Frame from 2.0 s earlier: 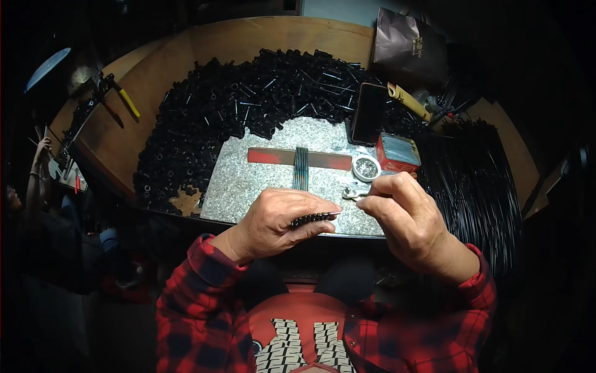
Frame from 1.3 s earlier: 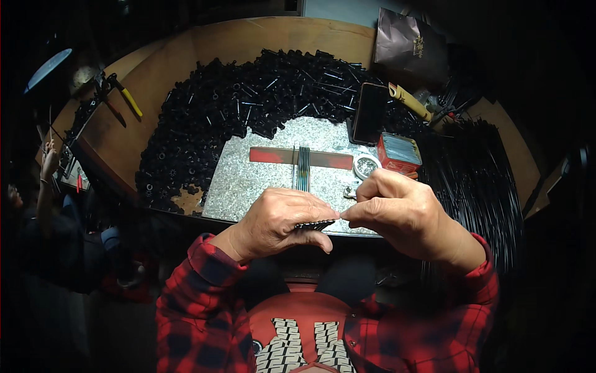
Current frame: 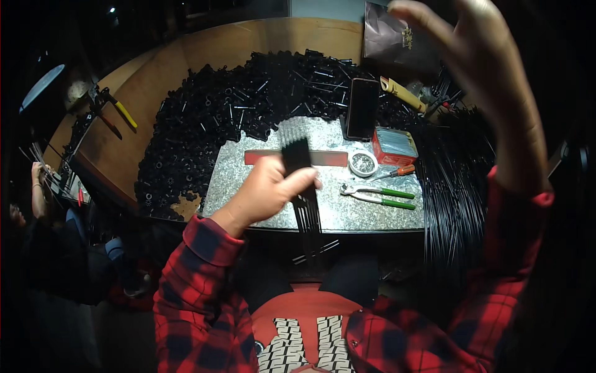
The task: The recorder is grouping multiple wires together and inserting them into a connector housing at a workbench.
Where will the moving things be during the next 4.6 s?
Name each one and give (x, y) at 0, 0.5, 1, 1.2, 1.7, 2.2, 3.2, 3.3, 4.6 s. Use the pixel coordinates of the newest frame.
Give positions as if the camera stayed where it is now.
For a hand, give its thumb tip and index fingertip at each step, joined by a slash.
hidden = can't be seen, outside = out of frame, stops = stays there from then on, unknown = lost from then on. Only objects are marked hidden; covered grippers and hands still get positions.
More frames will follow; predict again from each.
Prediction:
bundle of black metal ribs: (304, 200) (276, 215) (352, 169) (323, 205) (311, 231) (315, 246) (313, 246) (313, 246) (305, 248)
thin silver wire: (318, 252) (341, 225) (359, 135) hidden hidden hidden hidden hidden hidden
left hand: (303, 176)/(306, 180) (242, 202)/(251, 201) (289, 245)/(297, 241) (270, 209)/(262, 185) (317, 211)/(323, 186) (263, 149)/(247, 133) (180, 142)/(177, 133) (180, 142)/(177, 134) (251, 179)/(254, 170)
right hand: (385, 11)/outside (307, 220)/(286, 225) (330, 170)/(327, 184) (299, 230)/(306, 223) (303, 257)/(297, 248) (308, 225)/(305, 234) (305, 226)/(304, 234) (305, 225)/(304, 234) (300, 228)/(300, 236)

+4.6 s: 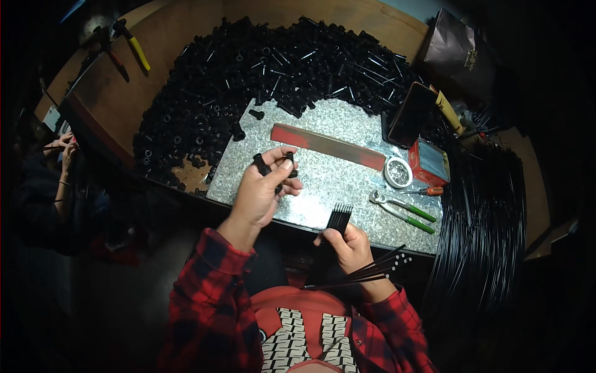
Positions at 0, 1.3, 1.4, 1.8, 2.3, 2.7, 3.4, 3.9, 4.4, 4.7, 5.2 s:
bundle of black metal ribs: (326, 252) (317, 254) stops
slim black plastic notched hub: (290, 165) (305, 195) (306, 194) (308, 193) (311, 194) (314, 195) stops
black plastic runner sleeve: (265, 171) (275, 189) (276, 189) (277, 187) (280, 187) (282, 188) (282, 208) (280, 209) (286, 215) (277, 185) (300, 163)
left hand: (289, 161)/(293, 150) (302, 189)/(308, 175) (302, 189)/(308, 175) (306, 188)/(309, 174) (311, 189)/(314, 175) (310, 192)/(317, 183) (311, 212)/(312, 195) (309, 213)/(316, 198) (312, 220)/(318, 198) (274, 174)/(289, 168) (298, 162)/(309, 155)
right hand: (327, 230)/(323, 237) (316, 230)/(312, 238) (316, 229)/(311, 237) (317, 229)/(311, 234) (314, 227)/(310, 235) (313, 228)/(310, 234) (310, 233)/(308, 232) (312, 231)/(306, 228) (316, 235)/(307, 236) stops

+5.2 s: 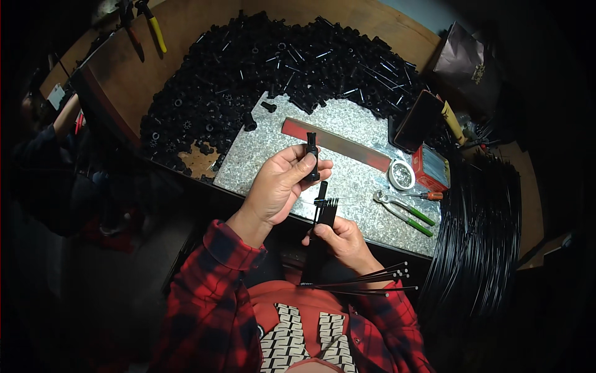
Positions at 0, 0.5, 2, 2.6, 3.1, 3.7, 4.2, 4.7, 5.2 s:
black plastic runner sleeve: (312, 157) (320, 162) (322, 172) (324, 171) (332, 175) (329, 175) stops
left hand: (311, 155)/(320, 149) (315, 161)/(328, 152) (315, 201)/(330, 200) (312, 199)/(329, 197) (322, 204)/(340, 210) stops
right hand: (317, 226)/(310, 234) (314, 226)/(307, 233) (314, 228)/(307, 231) (343, 235)/(345, 229) (333, 170)/(330, 153) (329, 171)/(328, 155) (332, 166)/(330, 153) (329, 170)/(326, 155) (329, 170)/(328, 156)

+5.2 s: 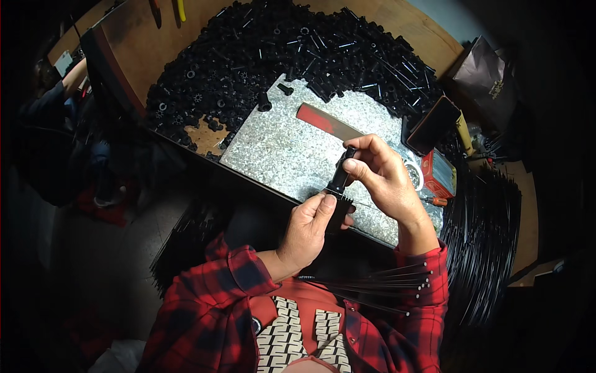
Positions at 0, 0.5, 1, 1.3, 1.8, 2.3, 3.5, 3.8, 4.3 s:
bundle of black metal ribs: (328, 237) (328, 237) (323, 235) (325, 236) (325, 239) (319, 239) (312, 243) stops
slim black plastic notched hub: (334, 188) (335, 189) (330, 189) (330, 191) (331, 194) (318, 190) (309, 186) stops
black plastic runner sleeve: (343, 168) (343, 169) (338, 166) (338, 167) (340, 170) (327, 166) (312, 160) stops
left hand: (332, 195)/(348, 205) (329, 194)/(348, 205) (327, 193)/(345, 197) (325, 193)/(343, 202) (325, 196)/(345, 203) (313, 194)/(331, 186) (301, 189)/(316, 178) (298, 187)/(312, 176) (305, 187)/(321, 178)
right hand: (346, 162)/(346, 147) (346, 164)/(345, 148) (346, 187)/(349, 154) (338, 205)/(342, 193) (340, 205)/(343, 193) (327, 205)/(330, 208) (318, 214)/(320, 219) (317, 212)/(318, 212) (317, 213)/(314, 212)

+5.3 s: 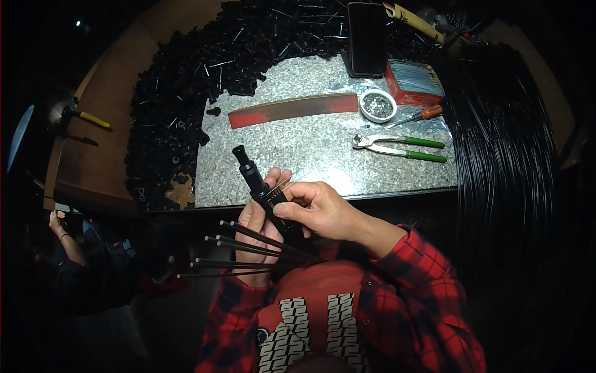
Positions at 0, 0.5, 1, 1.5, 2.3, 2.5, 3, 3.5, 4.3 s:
bundle of black metal ribs: (293, 237) (290, 234) (289, 232) (283, 237) (278, 239) (277, 237) (273, 237) (252, 236) (247, 240)
slim black plastic notched hub: (260, 192) (259, 193) (261, 196) (255, 201) (252, 204) (251, 202) (246, 202) (225, 205) (221, 210)
black plastic runner sleeve: (248, 168) (244, 170) (242, 178) (237, 179) (234, 184) (232, 183) (227, 180) (203, 187) (198, 195)
left hand: (255, 199)/(270, 176) (255, 201)/(277, 177) (259, 207)/(274, 192) (247, 211)/(271, 183) (245, 215)/(258, 199) (242, 203)/(256, 191) (229, 206)/(254, 179) (217, 204)/(222, 204) (202, 203)/(217, 192)
right hand: (278, 210)/(280, 214) (275, 207)/(290, 216) (278, 211)/(294, 219) (271, 220)/(286, 225) (268, 218)/(282, 224) (266, 215)/(281, 221) (260, 210)/(271, 217) (239, 214)/(251, 219) (236, 215)/(248, 219)

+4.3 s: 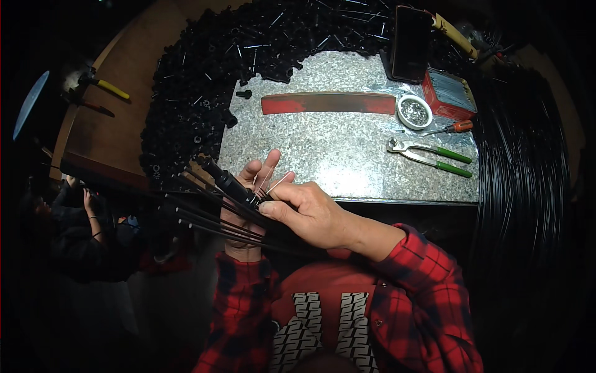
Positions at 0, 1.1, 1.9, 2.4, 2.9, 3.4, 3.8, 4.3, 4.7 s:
bundle of black metal ribs: (274, 233) (278, 234) (277, 223) (249, 225) (243, 232) stops
slim black plastic notched hub: (249, 199) (250, 195) (250, 180) (228, 187) (217, 196) stops
black plastic runner sleeve: (225, 180) (233, 173) (235, 156) (209, 166) (195, 178) (194, 179) (199, 175) stops
left hand: (229, 190)/(246, 179) (236, 200)/(256, 184) (231, 180)/(254, 163) (226, 198)/(218, 187) (221, 205)/(205, 195) (211, 207)/(206, 195) (215, 203)/(208, 192) (218, 203)/(211, 189) (216, 205)/(210, 182)
right hand: (266, 206)/(275, 211) (264, 212)/(273, 217) (262, 193)/(283, 200) (240, 207)/(260, 204) (232, 218)/(255, 212) (229, 217)/(252, 213) (235, 209)/(224, 181) (235, 210)/(223, 185) (234, 208)/(221, 185)

